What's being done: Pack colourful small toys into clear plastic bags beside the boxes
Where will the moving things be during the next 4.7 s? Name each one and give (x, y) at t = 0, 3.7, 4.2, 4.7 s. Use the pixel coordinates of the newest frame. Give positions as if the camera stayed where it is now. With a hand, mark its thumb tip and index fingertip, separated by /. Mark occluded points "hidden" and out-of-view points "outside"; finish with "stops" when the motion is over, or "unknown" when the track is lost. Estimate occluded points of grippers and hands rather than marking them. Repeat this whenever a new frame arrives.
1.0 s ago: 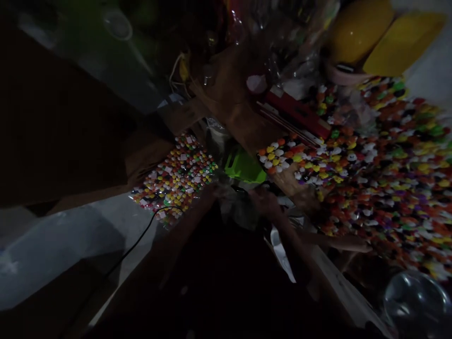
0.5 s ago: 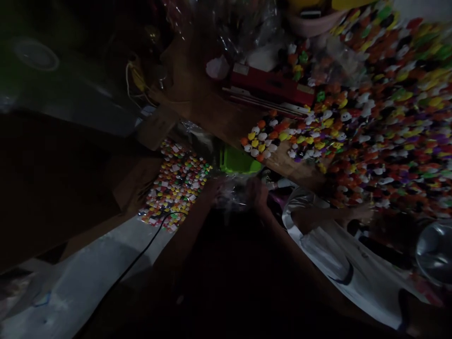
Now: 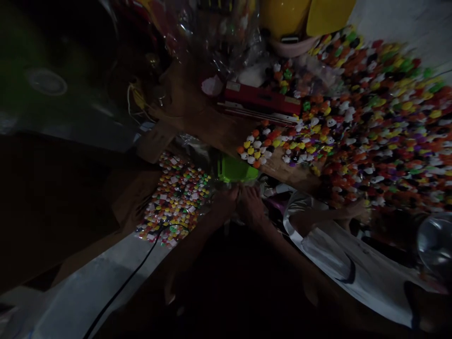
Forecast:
clear plastic bag: (237, 196) hidden (272, 123) (268, 125)
bunch of colourful small toys: (256, 149) hidden (258, 162) (260, 161)

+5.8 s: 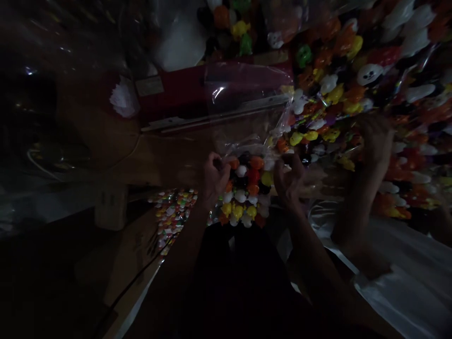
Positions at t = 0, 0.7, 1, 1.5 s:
clear plastic bag: (247, 113) (239, 139) (242, 149) (237, 164)
left hand: (226, 166)/(222, 164) (218, 190)/(220, 191) (218, 201)/(221, 200) (222, 223)/(225, 222)
right hand: (279, 160)/(277, 162) (273, 193)/(268, 193) (274, 210)/(269, 208) (272, 226)/(267, 226)

